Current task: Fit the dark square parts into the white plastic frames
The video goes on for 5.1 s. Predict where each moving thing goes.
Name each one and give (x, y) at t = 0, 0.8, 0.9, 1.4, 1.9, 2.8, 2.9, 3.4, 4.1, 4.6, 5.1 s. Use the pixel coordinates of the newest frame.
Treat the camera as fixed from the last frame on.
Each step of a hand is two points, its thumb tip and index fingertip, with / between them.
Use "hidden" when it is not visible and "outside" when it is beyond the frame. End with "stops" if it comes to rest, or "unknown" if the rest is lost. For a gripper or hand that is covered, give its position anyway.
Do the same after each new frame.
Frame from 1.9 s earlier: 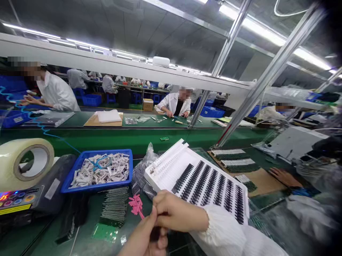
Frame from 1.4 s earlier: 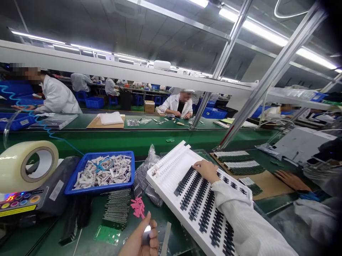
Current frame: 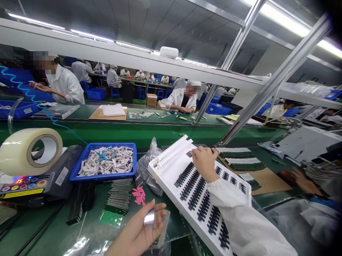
stack of dark square parts: (150, 218) (150, 219) (149, 215) (145, 215) (134, 214) (126, 222) (124, 224) (143, 233) (147, 224) (150, 218) (151, 222)
left hand: (157, 200)/(163, 204) (150, 197)/(157, 208) (149, 195)/(157, 207) (145, 194)/(152, 203) (131, 193)/(140, 199) (119, 201)/(134, 197) (119, 204)/(134, 197) (142, 219)/(151, 208) (146, 211)/(159, 215) (150, 201)/(163, 211) (154, 211)/(158, 218)
right hand: (191, 152)/(188, 156) (193, 161)/(195, 160) (192, 163)/(194, 162) (181, 158)/(179, 160) (130, 220)/(129, 210) (124, 227)/(120, 217) (121, 228)/(119, 219) (137, 244)/(135, 229) (191, 160)/(193, 159) (167, 177)/(168, 182) (178, 169)/(175, 168)

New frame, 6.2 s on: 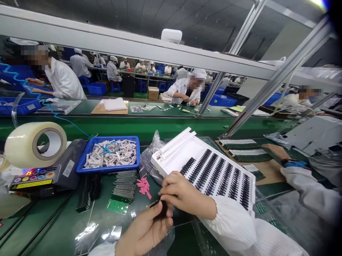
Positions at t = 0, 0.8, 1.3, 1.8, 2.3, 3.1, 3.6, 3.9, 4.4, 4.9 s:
stack of dark square parts: (160, 210) (158, 207) (157, 207) (158, 212) (153, 207) (157, 212) (155, 212) (154, 209) (156, 205) (152, 210)
left hand: (163, 201)/(167, 207) (161, 201)/(169, 202) (158, 201)/(164, 200) (161, 206)/(165, 205) (156, 197)/(161, 198) (161, 205)/(165, 206) (160, 203)/(165, 204) (158, 200)/(163, 201) (158, 200)/(163, 201) (157, 211)/(159, 199)
right hand: (161, 194)/(159, 194) (178, 160)/(178, 165) (157, 230)/(147, 195) (186, 163)/(183, 158) (190, 158)/(194, 164) (162, 193)/(161, 192) (189, 160)/(191, 165) (191, 153)/(190, 158) (159, 193)/(155, 197) (154, 215)/(143, 203)

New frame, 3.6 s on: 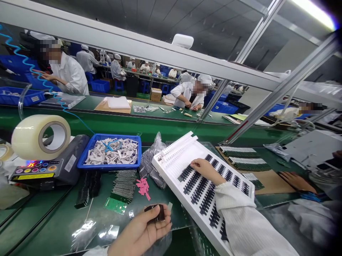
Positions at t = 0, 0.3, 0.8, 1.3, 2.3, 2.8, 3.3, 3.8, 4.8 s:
stack of dark square parts: (156, 213) (155, 211) (157, 207) (153, 212) outside (103, 179) (101, 176) hidden hidden
left hand: (161, 205)/(165, 206) (159, 201)/(164, 203) (159, 201)/(164, 203) (159, 212)/(161, 201) outside/(105, 224) (80, 221)/(87, 217) (83, 216)/(88, 213) (99, 214)/(102, 210) (164, 196)/(173, 208)
right hand: (191, 164)/(192, 169) (193, 157)/(191, 162) (161, 195)/(157, 199) (154, 217)/(144, 204) outside/(80, 246) (102, 185)/(104, 173) (99, 181)/(105, 171) (167, 142)/(173, 145) (165, 211)/(166, 215)

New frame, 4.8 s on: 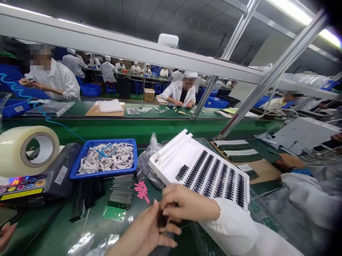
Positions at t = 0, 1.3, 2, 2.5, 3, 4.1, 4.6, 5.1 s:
stack of dark square parts: (162, 218) (154, 218) (159, 212) (153, 215) (158, 219) (156, 226) (153, 222) (151, 222)
left hand: (161, 199)/(171, 210) (154, 194)/(163, 206) (156, 192)/(165, 204) (152, 195)/(160, 202) (154, 193)/(165, 204) (154, 198)/(161, 209) (150, 197)/(155, 209) (149, 197)/(156, 207)
right hand: (164, 214)/(165, 218) (167, 185)/(167, 182) (160, 197)/(162, 203) (183, 166)/(185, 171) (157, 205)/(160, 209) (154, 215)/(155, 215) (182, 170)/(183, 175) (152, 210)/(150, 215)

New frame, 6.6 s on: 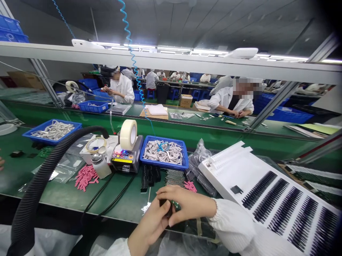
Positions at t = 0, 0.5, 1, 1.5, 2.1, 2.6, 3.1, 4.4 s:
stack of dark square parts: (170, 207) (155, 190) (151, 191) stops
small stack of dark square parts: hidden hidden hidden hidden hidden (208, 220) (211, 212) (167, 220)
left hand: (169, 199)/(171, 192) (140, 196)/(140, 193) (148, 196)/(149, 195) (165, 193)/(165, 195) (201, 194)/(201, 197) (217, 208)/(216, 216) (216, 199)/(222, 208) (170, 207)/(171, 208)
right hand: (168, 221)/(155, 201) (153, 200)/(153, 189) (187, 170)/(184, 157) (236, 185)/(241, 192) (236, 185)/(234, 191) (237, 189)/(241, 192) (229, 207)/(230, 209) (187, 217)/(182, 204)

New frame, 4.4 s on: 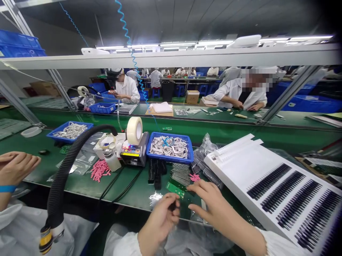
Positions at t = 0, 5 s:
white slotted foam tray: (276, 191) (172, 42)
left hand: (174, 195)/(176, 196) (121, 25)/(117, 29)

